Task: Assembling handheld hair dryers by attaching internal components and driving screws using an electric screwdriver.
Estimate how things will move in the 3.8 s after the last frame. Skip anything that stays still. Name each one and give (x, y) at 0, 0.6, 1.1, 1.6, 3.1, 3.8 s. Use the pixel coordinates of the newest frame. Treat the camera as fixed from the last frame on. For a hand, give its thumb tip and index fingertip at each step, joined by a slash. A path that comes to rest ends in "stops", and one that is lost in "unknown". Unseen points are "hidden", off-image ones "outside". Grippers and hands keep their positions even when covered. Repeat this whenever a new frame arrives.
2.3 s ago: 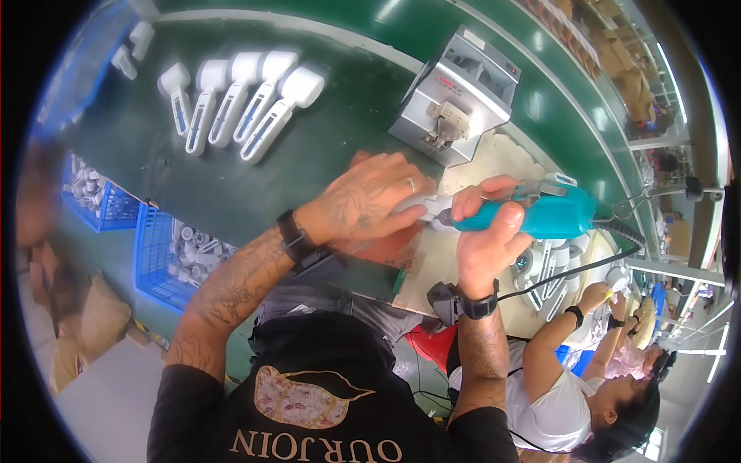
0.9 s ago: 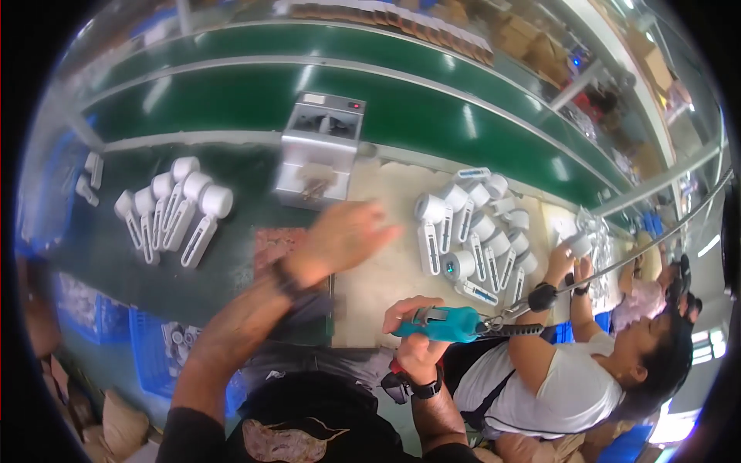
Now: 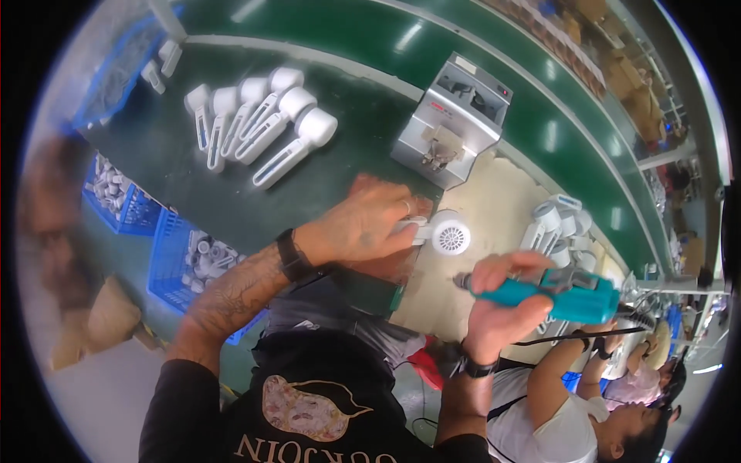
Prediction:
teal electric screwdriver: (544, 295) (508, 131) (512, 204) (501, 205) (512, 232) (495, 227)
white handheld hair dryer: (421, 234) (405, 235) (408, 234) (407, 233) (412, 233) (403, 244)
left hand: (411, 235)/(415, 217) (414, 247)/(426, 218) (411, 243)/(419, 215) (413, 245)/(418, 217) (403, 237)/(419, 214) (402, 251)/(420, 229)
right hand: (547, 308)/(512, 251) (485, 114)/(469, 117) (492, 196)/(476, 180) (482, 197)/(461, 195) (498, 230)/(473, 201) (486, 233)/(463, 218)

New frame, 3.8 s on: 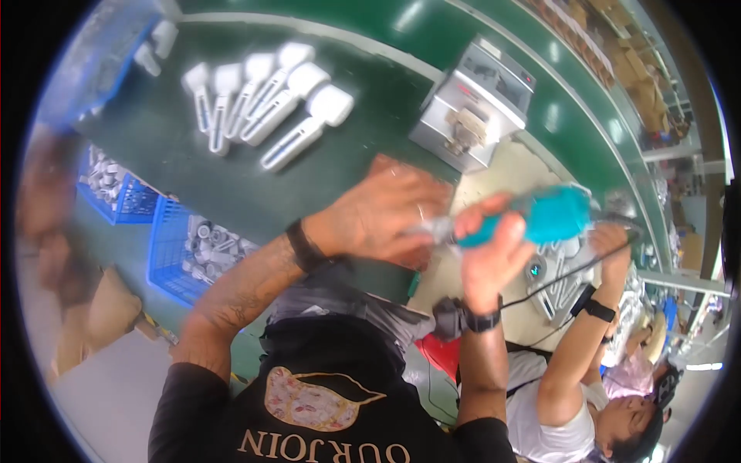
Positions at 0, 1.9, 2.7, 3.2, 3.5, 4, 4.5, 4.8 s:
teal electric screwdriver: (529, 220) (583, 211) (537, 137) (545, 195) (535, 190) (559, 145) (538, 128) (549, 218)
white handheld hair dryer: (426, 229) (315, 147) stops
white handheld hair dryer: hidden (439, 227) (433, 215) (433, 217) (432, 215) stops
left hand: (426, 237)/(446, 216) (437, 229)/(439, 208) (436, 231)/(446, 196) (436, 231)/(443, 199) (437, 231)/(444, 197) (439, 228)/(441, 197) (436, 220)/(444, 194) (435, 212)/(444, 193)
right hand: (523, 226)/(494, 207) (595, 209)/(552, 165) (524, 118)/(497, 117) (529, 186)/(506, 168) (516, 179)/(493, 175) (542, 124)/(512, 116) (531, 114)/(502, 113) (544, 214)/(511, 184)

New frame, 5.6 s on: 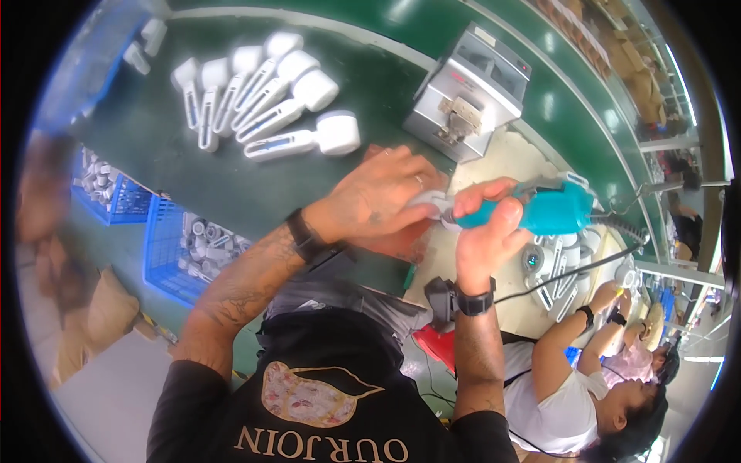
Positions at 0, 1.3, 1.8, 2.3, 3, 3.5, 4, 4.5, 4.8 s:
teal electric screwdriver: (528, 210) (545, 340) (531, 345) (553, 266) (543, 108) (547, 156) (534, 186) (527, 179) (541, 105)
white handheld hair dryer: (426, 203) (292, 113) stops
white handheld hair dryer: hidden (576, 221) (553, 204) (497, 219) (426, 213) stops
left hand: (425, 210)/(439, 188) (412, 125)/(414, 96) (537, 213)/(528, 195) (468, 220)/(462, 201) (430, 227)/(442, 194) stops
right hand: (513, 201)/(487, 190) (535, 358)/(517, 306) (511, 350)/(503, 311) (537, 259)/(525, 239) (533, 89)/(507, 85) (531, 130)/(502, 127) (524, 174)/(497, 158) (517, 166)/(492, 162) (527, 85)/(504, 83)

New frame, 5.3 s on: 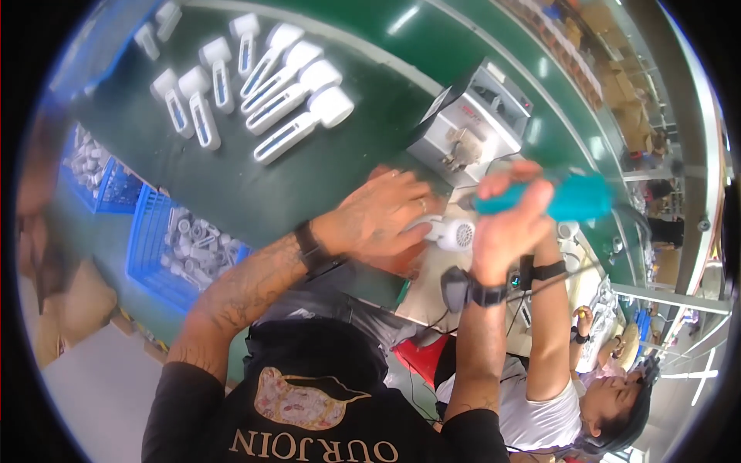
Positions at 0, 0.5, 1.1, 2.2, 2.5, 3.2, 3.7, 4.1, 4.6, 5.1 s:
teal electric screwdriver: (546, 198) (526, 239) (505, 223) (527, 344) (532, 321) (534, 139) (540, 203) (530, 208) (522, 204) (534, 151)
white handheld hair dryer: (426, 228) (424, 227) (425, 229) (319, 140) stops
white handheld hair dryer: hidden hidden hidden (492, 207) (466, 241) (425, 228) stops
left hand: (421, 231)/(438, 208) (419, 230)/(436, 207) (416, 239)/(434, 220) (491, 227)/(476, 211) (460, 244)/(461, 228) (427, 239)/(438, 211) (427, 235)/(437, 207) (426, 238)/(435, 208) (428, 236)/(435, 206) (427, 237)/(441, 211)
right hand: (540, 179)/(510, 165) (517, 235)/(491, 206) (489, 220)/(469, 211) (525, 360)/(505, 313) (530, 333)/(507, 289) (528, 123)/(505, 117) (530, 184)/(505, 166) (519, 201)/(495, 183) (509, 194)/(485, 186) (519, 130)/(498, 127)

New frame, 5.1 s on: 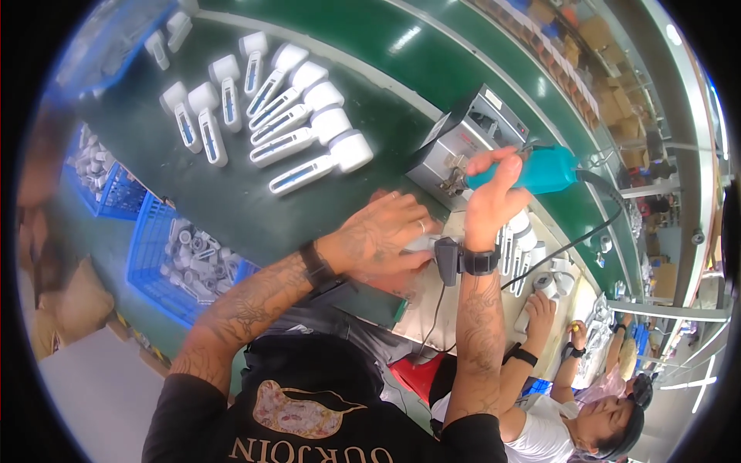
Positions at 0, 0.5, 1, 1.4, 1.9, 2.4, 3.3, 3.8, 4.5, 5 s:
teal electric screwdriver: (526, 171) (526, 249) (513, 251) (515, 272) (522, 342) (518, 352) (509, 301) (543, 189) (529, 234) (517, 238)
white handheld hair dryer: (421, 245) (426, 240) (423, 242) (428, 262) (335, 176) stops
white handheld hair dryer: hidden hidden hidden hidden (494, 227) (496, 226) (438, 260) (425, 252) (426, 245) (421, 244)
left hand: (423, 254)/(437, 229) (419, 244)/(434, 225) (417, 245)/(432, 226) (414, 260)/(429, 243) (332, 192)/(329, 169) (487, 243)/(491, 214) (421, 266)/(432, 250) (420, 257)/(433, 233) (420, 258)/(433, 230) (419, 259)/(428, 234)
right hand: (512, 151)/(492, 148) (523, 247)/(495, 217) (499, 248)/(478, 234) (514, 272)/(486, 248) (530, 359)/(504, 318) (520, 369)/(498, 325) (502, 303)/(482, 275) (542, 173)/(516, 160) (525, 220)/(500, 205) (504, 224)/(483, 212)

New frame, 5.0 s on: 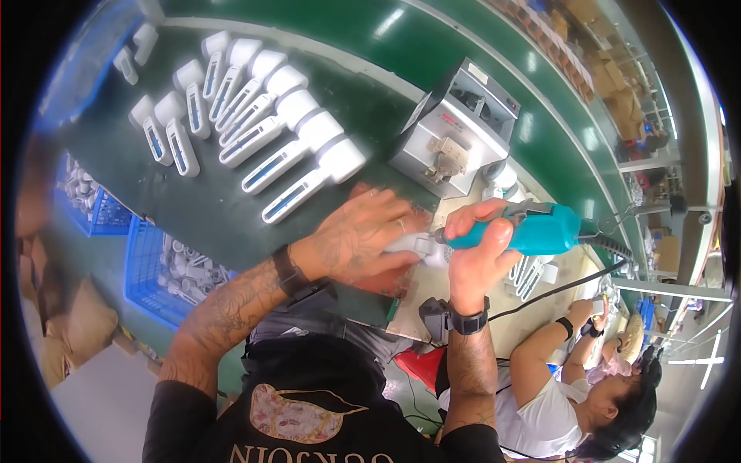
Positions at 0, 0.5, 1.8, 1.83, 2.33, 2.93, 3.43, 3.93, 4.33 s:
teal electric screwdriver: (518, 230) (523, 215) (525, 299) (524, 298) (516, 227) stops
green-handled manual screwdriver: (393, 309) (393, 309) (393, 309) (393, 309) (398, 306) (409, 312) stops
white handheld hair dryer: (409, 245) (412, 244) (418, 247) (418, 247) (392, 228) (396, 236) (398, 235) (400, 237) (403, 239)
left hand: (411, 257)/(419, 228) (412, 254)/(423, 225) (405, 259)/(426, 225) (406, 256)/(427, 223) (360, 229)/(365, 202) (370, 251)/(364, 203) (368, 254)/(362, 207) (371, 256)/(365, 211) (370, 255)/(369, 212)
right hand: (502, 220)/(478, 204) (514, 204)/(486, 183) (511, 298)/(502, 255) (507, 298)/(506, 257) (396, 314)/(408, 292) (407, 329)/(408, 307) (413, 326)/(413, 302) (414, 331)/(415, 306) (412, 332)/(413, 307)

